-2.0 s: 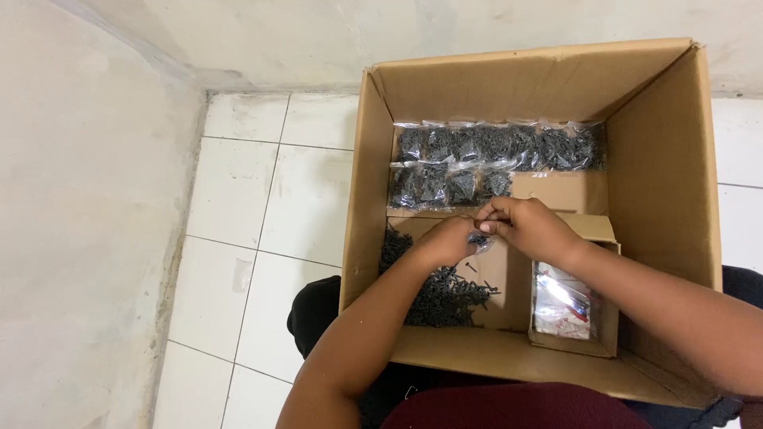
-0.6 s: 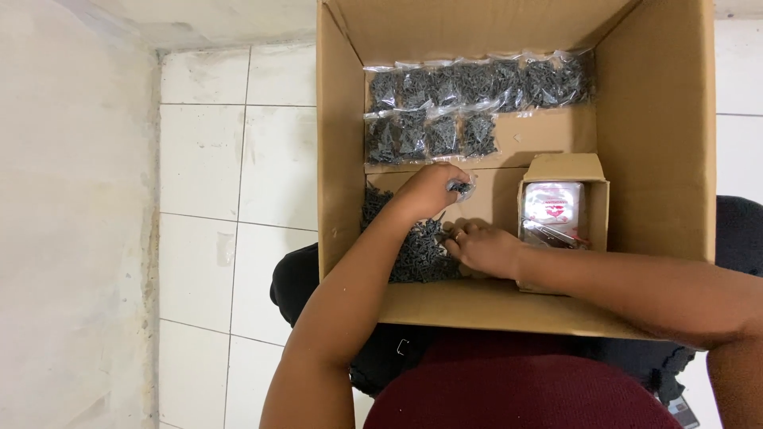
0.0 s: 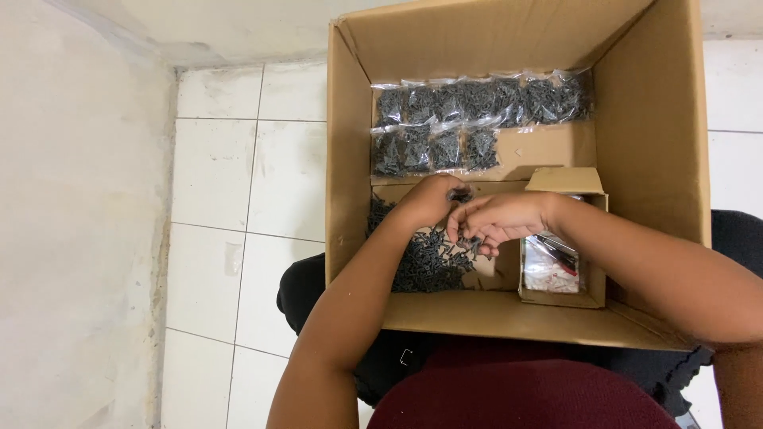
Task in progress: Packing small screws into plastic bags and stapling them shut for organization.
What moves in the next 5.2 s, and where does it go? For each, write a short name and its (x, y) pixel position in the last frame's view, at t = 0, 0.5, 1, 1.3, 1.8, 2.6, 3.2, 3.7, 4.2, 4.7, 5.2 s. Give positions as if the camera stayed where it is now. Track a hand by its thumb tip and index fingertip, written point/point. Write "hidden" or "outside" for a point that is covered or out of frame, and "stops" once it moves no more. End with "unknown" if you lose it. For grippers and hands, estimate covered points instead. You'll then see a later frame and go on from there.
handful of black screws: (470, 243) (474, 213) (479, 185) (476, 186) (479, 196) (482, 191) (481, 192) (481, 194) (482, 193) (480, 193) (486, 189)
right hand: (468, 233)/(455, 237) (474, 207)/(464, 207) (469, 197)/(465, 195) (480, 183)/(468, 187) (471, 189)/(466, 186) (469, 184)/(460, 179) (472, 184)/(458, 181) (475, 190)/(461, 182) (479, 188)/(460, 183) (480, 189)/(458, 183) (487, 189)/(466, 191)

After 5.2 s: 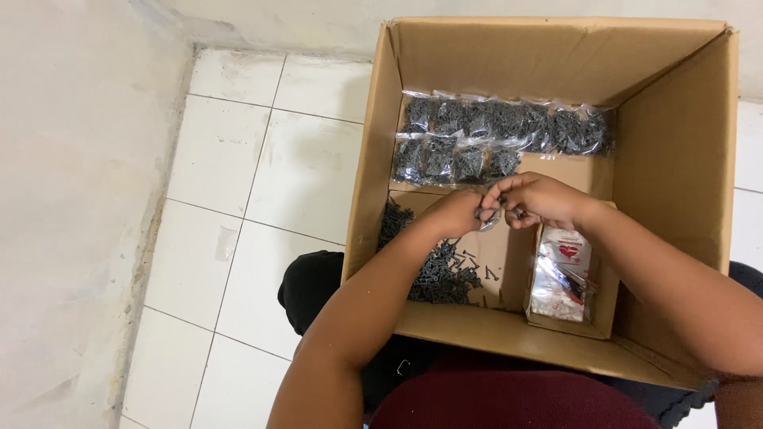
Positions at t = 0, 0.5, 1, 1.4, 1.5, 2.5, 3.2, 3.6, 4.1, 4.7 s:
handful of black screws: (509, 209) (504, 200) (509, 193) (505, 196) (503, 195) hidden hidden hidden hidden hidden
right hand: (510, 208)/(488, 207) (508, 209)/(490, 212) (510, 209)/(488, 193) (499, 207)/(491, 201) (505, 205)/(491, 200) (500, 199)/(493, 193) (498, 208)/(494, 197) (499, 225)/(496, 222) (481, 293)/(459, 264) (479, 270)/(470, 261)

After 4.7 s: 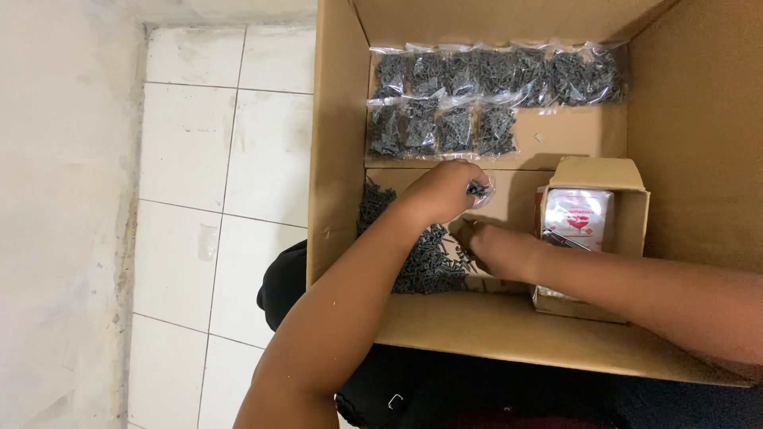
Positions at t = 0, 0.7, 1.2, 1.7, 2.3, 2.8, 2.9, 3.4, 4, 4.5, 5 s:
handful of black screws: (464, 236) (496, 227) (494, 200) (500, 192) (508, 183) (505, 179) (505, 182) (505, 198) (501, 173) hidden hidden
left hand: (476, 202)/(482, 187) (470, 200)/(480, 194) (481, 210)/(474, 195) stops
right hand: (479, 250)/(468, 240) (484, 228)/(482, 240) (502, 192)/(494, 212) (481, 201)/(498, 218) (522, 192)/(487, 186) (508, 194)/(489, 180) (508, 191)/(494, 178) (497, 185)/(490, 185) (491, 188)/(497, 181) (503, 183)/(497, 186) (504, 194)/(492, 197)

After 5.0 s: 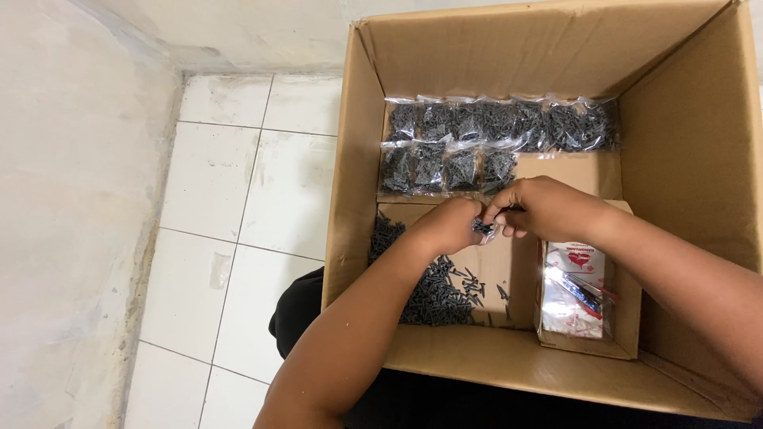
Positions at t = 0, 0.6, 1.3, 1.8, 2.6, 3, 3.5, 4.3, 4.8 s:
left hand: (482, 242)/(479, 226) (483, 248)/(478, 229) (485, 244)/(478, 229) (475, 235)/(480, 219) (470, 236)/(480, 223) (469, 233)/(478, 220) stops
right hand: (502, 220)/(492, 224) (502, 220)/(491, 222) (493, 227)/(476, 204) (508, 275)/(503, 280) (497, 289)/(492, 291) (491, 225)/(488, 214) (489, 219)/(492, 210) (496, 311)/(494, 299) (502, 262)/(486, 248)

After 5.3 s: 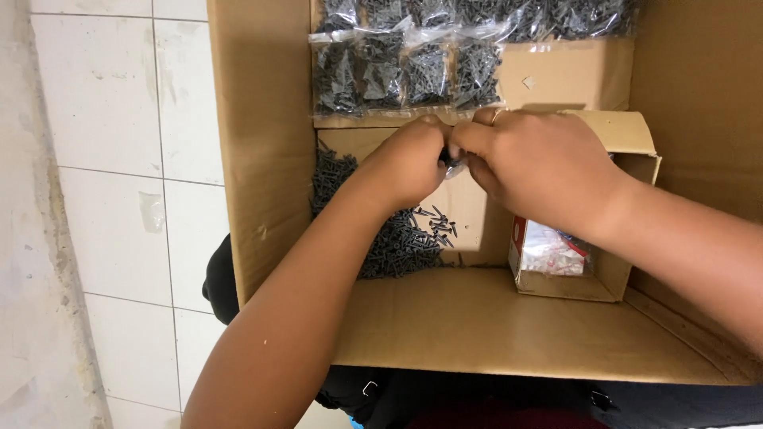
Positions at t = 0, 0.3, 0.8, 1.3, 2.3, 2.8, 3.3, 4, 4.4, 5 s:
small clear plastic bag of screws: (452, 161) (457, 155) (462, 154) (461, 155) (463, 153) (460, 154) (464, 157) (467, 163) (463, 164) (458, 161)
handful of black screws: hidden hidden hidden hidden (434, 226) (454, 229) (498, 126) (490, 130) (484, 128) hidden
left hand: (433, 166)/(445, 162) (438, 162)/(456, 144) (444, 158)/(463, 142) (441, 160)/(459, 144) (447, 159)/(461, 143) (446, 156)/(461, 143) (459, 167)/(462, 152) (467, 169)/(466, 154) (464, 170)/(457, 155) (462, 167)/(455, 153)
right hand: (480, 157)/(471, 147) (490, 251)/(488, 253) (505, 259)/(514, 266) (480, 252)/(487, 262) (459, 233)/(439, 227) (461, 251)/(463, 252) (490, 151)/(478, 140) (483, 156)/(478, 152) (476, 142)/(472, 146) (490, 136)/(470, 138)

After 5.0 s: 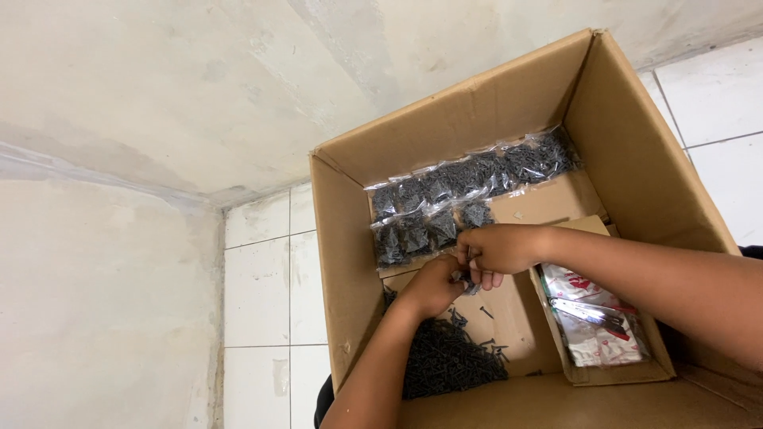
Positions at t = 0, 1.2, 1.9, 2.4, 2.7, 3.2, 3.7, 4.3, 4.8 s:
left hand: (467, 286)/(465, 278) (463, 287)/(467, 276) (460, 283)/(462, 269) (460, 281)/(461, 274) (458, 278)/(454, 283) (453, 276)/(469, 262) (453, 275)/(468, 260) (443, 269)/(454, 255) (441, 268)/(453, 252)
right hand: (477, 261)/(468, 265) (472, 274)/(464, 268) (474, 269)/(469, 270) (476, 258)/(449, 252) (470, 275)/(452, 261) (487, 316)/(486, 326) (479, 316)/(476, 324) (452, 268)/(454, 263) (464, 323)/(457, 322)

